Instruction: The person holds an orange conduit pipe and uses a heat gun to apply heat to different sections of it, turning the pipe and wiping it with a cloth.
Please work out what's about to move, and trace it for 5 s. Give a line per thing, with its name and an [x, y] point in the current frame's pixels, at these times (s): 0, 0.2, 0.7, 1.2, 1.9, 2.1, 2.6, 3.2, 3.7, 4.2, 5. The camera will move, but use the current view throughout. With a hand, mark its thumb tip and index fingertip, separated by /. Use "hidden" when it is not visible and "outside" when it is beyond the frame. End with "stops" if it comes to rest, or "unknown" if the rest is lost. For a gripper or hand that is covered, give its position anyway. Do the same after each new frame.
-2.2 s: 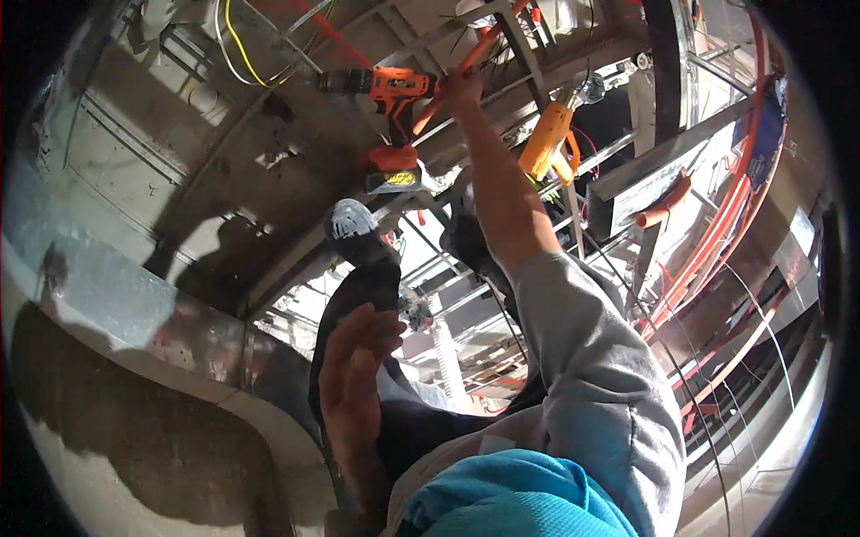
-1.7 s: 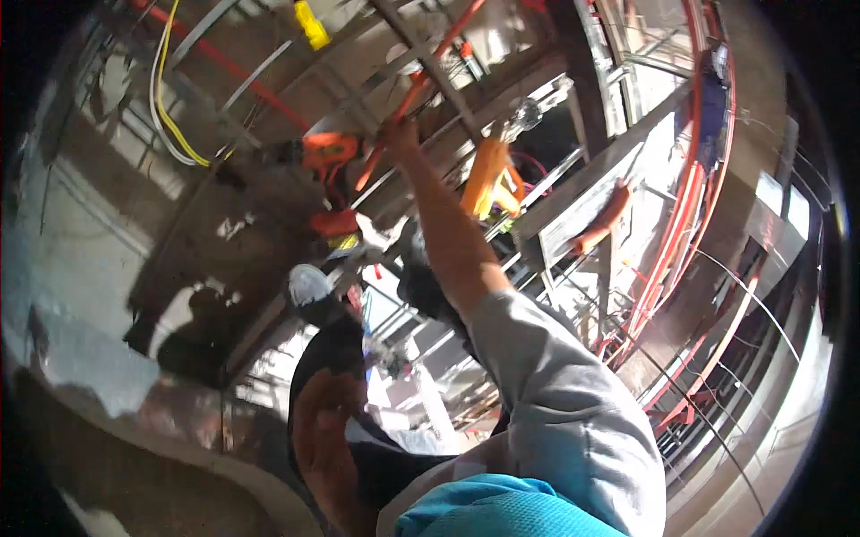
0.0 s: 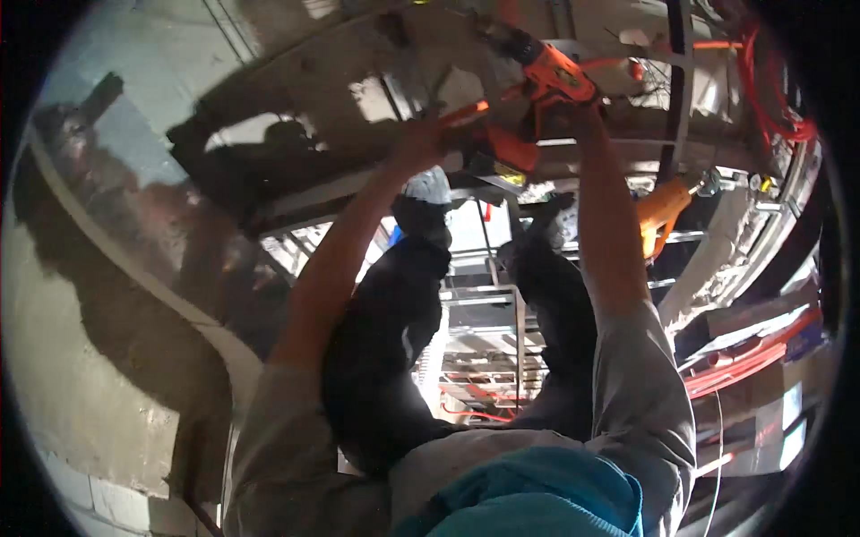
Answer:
long orange conduit pipe: [537, 83] [530, 77] [521, 78] [494, 81] [494, 85] [503, 82] [559, 87] [602, 92] [594, 101] [626, 120] [691, 162]
left hand: [456, 149]/[449, 125] [458, 139]/[445, 123] [343, 147]/[348, 136] [361, 138]/[364, 130] [348, 135]/[349, 127] [371, 125]/[372, 117] [426, 118]/[428, 113] [426, 137]/[427, 132] [419, 144]/[420, 137] [422, 130]/[421, 122] [458, 114]/[445, 93]
right hand: [567, 76]/[561, 76] [554, 70]/[546, 69] [575, 55]/[560, 48] [559, 84]/[546, 75] [516, 92]/[518, 82] [536, 96]/[537, 88] [569, 93]/[571, 88] [617, 86]/[610, 87] [624, 89]/[619, 88] [710, 125]/[710, 127] [727, 146]/[736, 146]

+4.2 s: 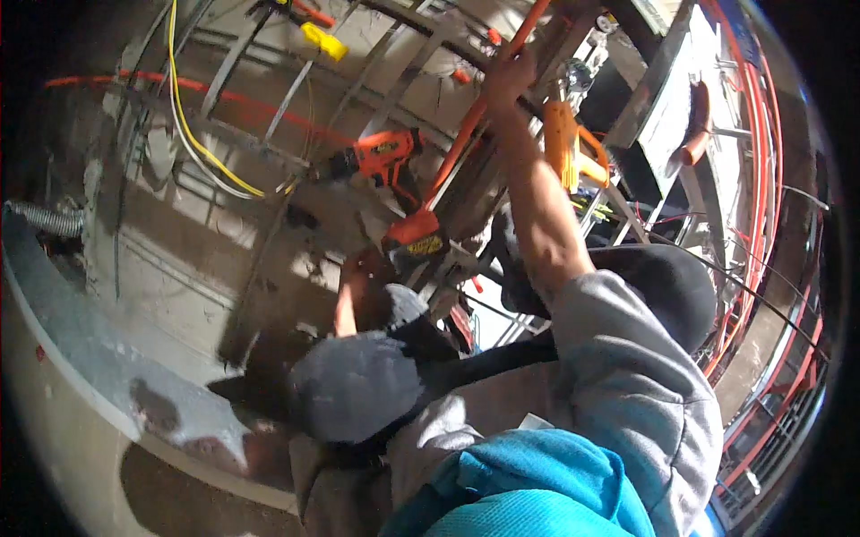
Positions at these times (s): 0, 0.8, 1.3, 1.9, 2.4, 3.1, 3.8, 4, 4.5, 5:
long orange conduit pipe: [477, 114] [556, 78] [593, 76] [549, 69] [484, 85] [521, 121] hidden hidden hidden hidden
white cloth: hidden [391, 218] [421, 211] [391, 222] [294, 276] hidden hidden hidden hidden hidden
left hand: [376, 267]/[373, 261] [395, 233]/[375, 227] [396, 230]/[392, 224] [376, 232]/[374, 229] [288, 278]/[282, 275] outside/[261, 532] unknown
right hand: [515, 38]/[519, 40] [552, 32]/[557, 23] [572, 40]/[569, 24] [528, 39]/[528, 38] [494, 47]/[485, 58] [461, 116]/[439, 136] [703, 334]/[682, 333] [700, 382]/[687, 376] [657, 460]/[646, 451] [689, 449]/[678, 439]

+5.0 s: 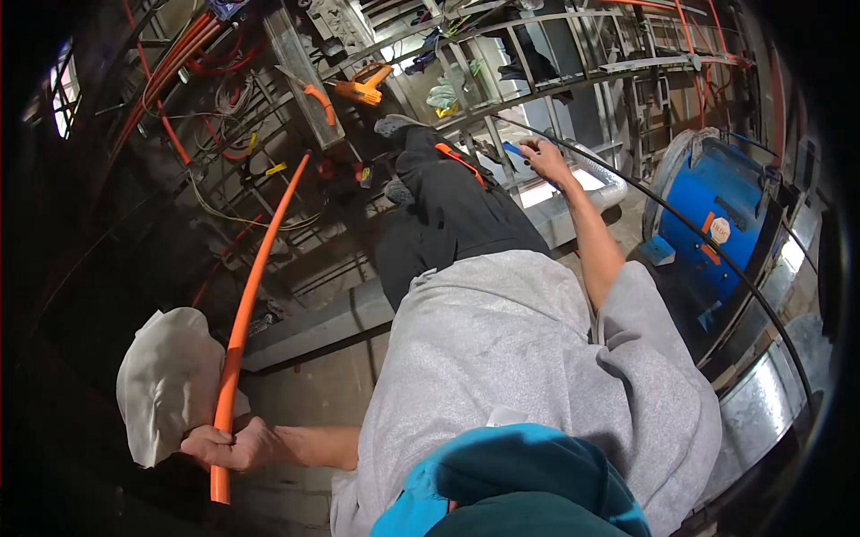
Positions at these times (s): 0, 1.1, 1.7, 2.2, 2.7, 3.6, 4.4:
long orange conduit pipe: [258, 268] [296, 272] [286, 286] [289, 360] [250, 333] [234, 378] [179, 397]
white cloth: [171, 383] [205, 338] [154, 383] [222, 379] [221, 282] [235, 77] [155, 266]
left hand: [182, 444]/[223, 448] [203, 418]/[174, 359] [174, 402]/[176, 379] [165, 390]/[168, 369] [166, 351]/[172, 324] [184, 396]/[183, 383] [138, 460]/[136, 434]
right hand: [521, 147]/[521, 143] [159, 313]/[186, 322] [160, 407]/[129, 376] [196, 391]/[140, 357] [208, 257]/[178, 240] outside [150, 206]/[128, 204]

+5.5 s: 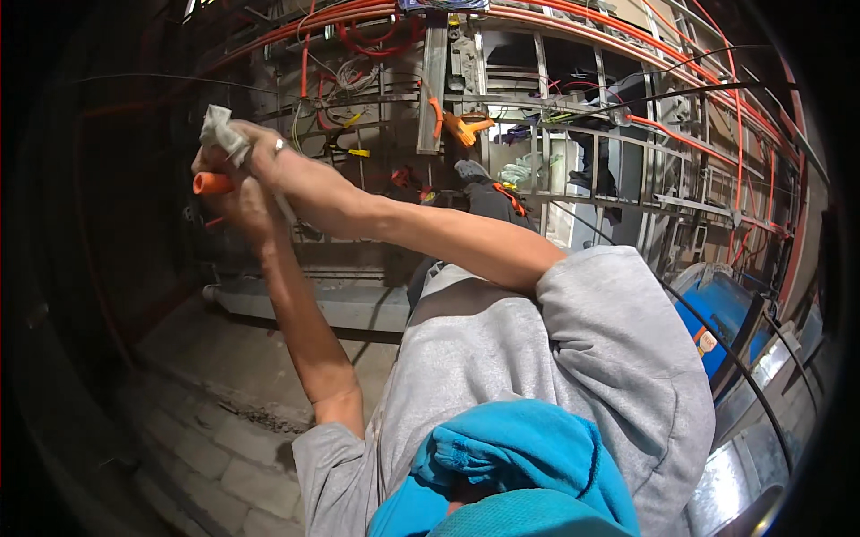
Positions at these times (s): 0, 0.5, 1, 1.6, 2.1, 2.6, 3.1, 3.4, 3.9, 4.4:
long orange conduit pipe: [222, 185] [282, 203] [291, 201] [326, 208] [300, 270] [303, 276] [368, 168] [422, 127] [429, 126] [394, 113]
white cloth: [228, 141] [217, 193] [319, 148] [597, 182] [578, 253] [584, 249] [597, 246] [600, 238] [605, 239] [616, 241]
left hand: [231, 147]/[224, 138] [218, 173]/[208, 157] [232, 190]/[234, 173] [193, 268]/[208, 250] [203, 353]/[206, 341] [202, 341]/[207, 329] [227, 217]/[235, 177] [292, 132]/[301, 106] [365, 108]/[353, 89] [378, 93]/[371, 85]
right hand: [264, 142]/[230, 155] [274, 156]/[247, 117] [340, 138]/[324, 134] [608, 187]/[610, 178] [593, 248]/[595, 245] [595, 243]/[596, 240] [611, 239]/[612, 240] [617, 227]/[621, 238] [619, 222]/[616, 232] [615, 228]/[615, 233]

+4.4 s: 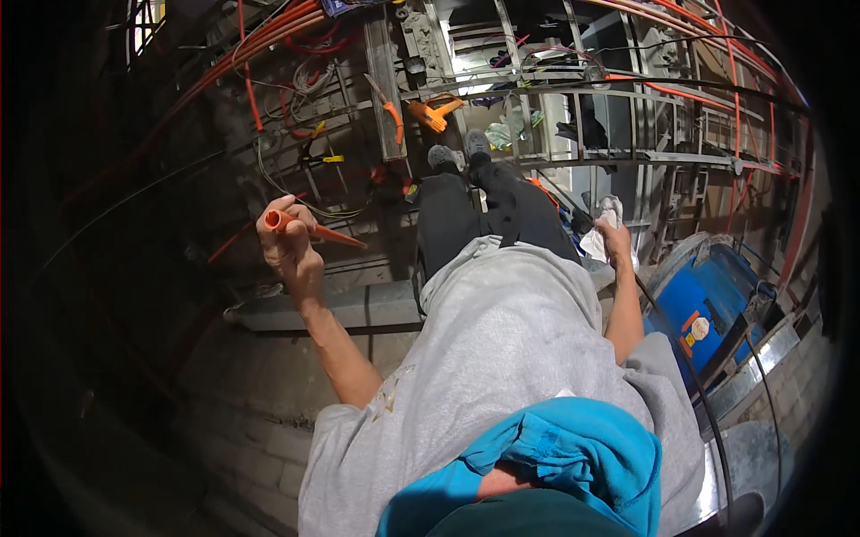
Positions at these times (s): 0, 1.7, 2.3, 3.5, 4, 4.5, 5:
long orange conduit pipe: [320, 231] [439, 176] [546, 135] [510, 110] [495, 103] [486, 102] [495, 102]
white cloth: [601, 231] [506, 207] [599, 161] [582, 116] [596, 120] stops
left hand: [297, 226]/[293, 198] [586, 186]/[585, 173] [480, 150]/[471, 134] [380, 153]/[383, 149] [375, 151]/[377, 145] [374, 152]/[376, 146] [370, 159]/[377, 145]
right hand: [598, 218]/[599, 221] [507, 184]/[502, 175] [626, 135]/[618, 131] [603, 97]/[599, 91] [617, 103]/[615, 95] [624, 102]/[619, 91] [630, 105]/[624, 94]

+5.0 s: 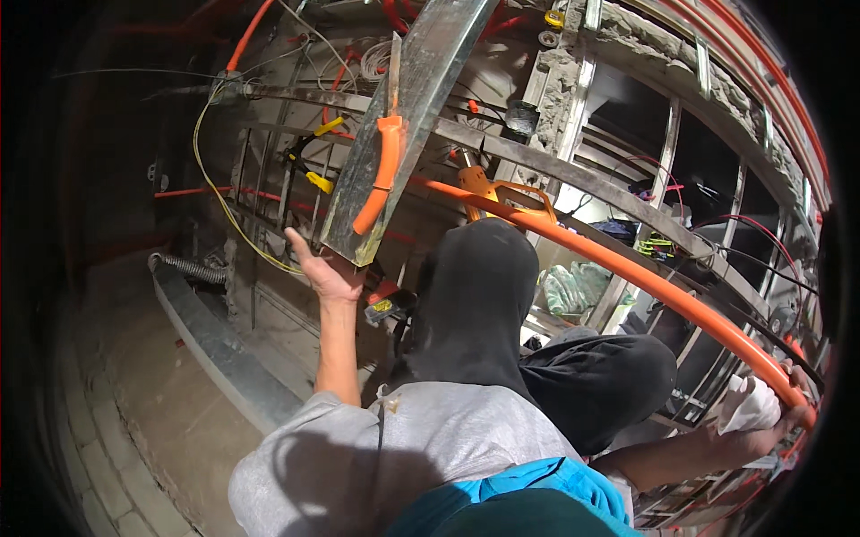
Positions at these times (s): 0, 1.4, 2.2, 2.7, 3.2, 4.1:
long orange conduit pipe: [605, 258] [660, 260] [657, 248] [631, 246] [598, 176] [596, 206]
white cloth: [746, 405] [675, 343] [687, 341] [674, 319] [713, 343] [733, 320]
left hand: [306, 224]/[345, 205] [306, 164]/[336, 154] [317, 151]/[345, 143] [317, 156]/[344, 150] [321, 160]/[346, 154] [342, 149]/[366, 144]
right hand: [800, 410]/[803, 384] [736, 314]/[709, 298] [735, 319]/[719, 307] [710, 283]/[697, 275] [742, 325]/[731, 317] [772, 312]/[757, 301]

